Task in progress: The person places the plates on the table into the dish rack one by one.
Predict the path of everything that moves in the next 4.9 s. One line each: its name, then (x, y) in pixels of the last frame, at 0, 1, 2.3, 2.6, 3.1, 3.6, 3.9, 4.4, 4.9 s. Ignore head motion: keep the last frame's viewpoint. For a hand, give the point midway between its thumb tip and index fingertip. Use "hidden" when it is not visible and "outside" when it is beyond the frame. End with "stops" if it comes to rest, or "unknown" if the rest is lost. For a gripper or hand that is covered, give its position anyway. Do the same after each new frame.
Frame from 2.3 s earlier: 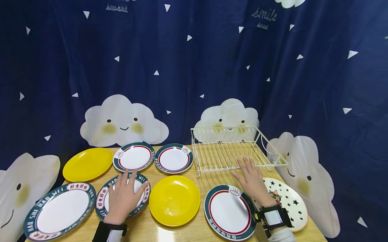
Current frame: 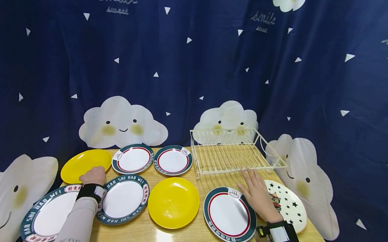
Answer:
yellow plate: (86, 165) (86, 166) (85, 166) (84, 166) (87, 159) (98, 153) (112, 148) (139, 148) (161, 157)
left hand: (103, 175) (107, 173) (103, 166) (99, 168) (95, 166) (100, 163) (108, 162) (126, 161) (144, 170)
right hand: (241, 177) (241, 176) (282, 161) (286, 164) (287, 163) (287, 163) (287, 163) (287, 164) (287, 159)

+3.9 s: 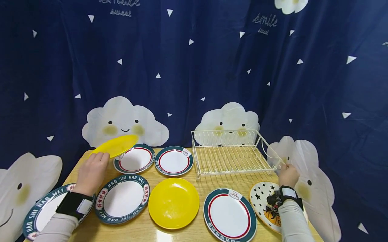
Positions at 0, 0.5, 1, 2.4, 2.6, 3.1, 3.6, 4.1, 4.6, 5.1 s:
yellow plate: (113, 147) (140, 148) (163, 157) (194, 175) (196, 176) (205, 174) (232, 162) (258, 159) (277, 154) (283, 140)
left hand: (109, 161) (128, 161) (145, 169) (173, 186) (173, 186) (181, 186) (184, 178) (195, 169) (201, 166) (202, 166)
right hand: (288, 165) (288, 166) (288, 161) (220, 175) (221, 175) (230, 171) (255, 164) (281, 165) (299, 163) (306, 150)

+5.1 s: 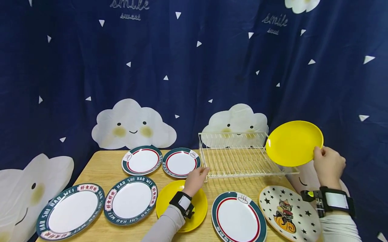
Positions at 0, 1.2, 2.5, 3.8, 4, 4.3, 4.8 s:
yellow plate: (295, 143) (278, 147) (278, 154) stops
left hand: (209, 168) (209, 168) (209, 168) (209, 168) (209, 168) (208, 168) (193, 170)
right hand: (320, 153) (294, 150) (294, 167) (291, 177) (288, 175) stops

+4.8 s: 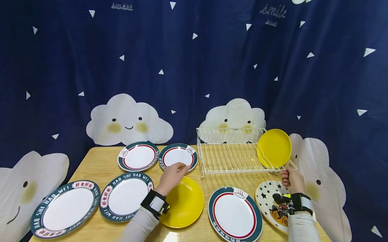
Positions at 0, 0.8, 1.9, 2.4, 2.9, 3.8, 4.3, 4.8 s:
white plate with teal lettered rim: (66, 209) (66, 209) (66, 209) (66, 206) (65, 203) (94, 175) (126, 163) (159, 162)
left hand: (189, 166) (124, 183) unknown

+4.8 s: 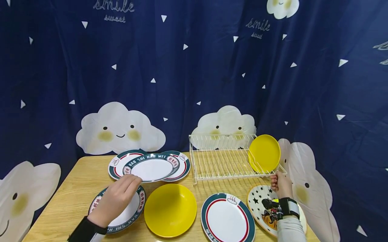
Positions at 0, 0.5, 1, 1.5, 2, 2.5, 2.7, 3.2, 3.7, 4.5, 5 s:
white plate with teal lettered rim: (152, 168) (180, 174) (191, 181) (200, 188) (200, 190) (204, 181) (205, 176) (212, 168) (227, 167) (256, 163) (266, 156)
left hand: (141, 183) (166, 188) (178, 194) (185, 200) (183, 204) (183, 197) (183, 192) (184, 182) (181, 178) (192, 167) (198, 168)
right hand: (276, 174) (275, 173) (260, 170) (229, 179) (222, 184) (228, 173) (231, 170) (237, 166) (250, 169) (280, 169) (290, 163)

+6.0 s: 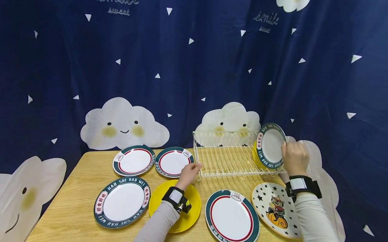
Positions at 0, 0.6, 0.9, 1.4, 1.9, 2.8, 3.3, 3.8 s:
white plate with teal lettered rim: (272, 147) (268, 147) (267, 146) (265, 150) (261, 150) stops
right hand: (289, 145) (283, 146) (282, 145) (279, 150) (274, 154) (282, 167) (281, 174) (281, 175)

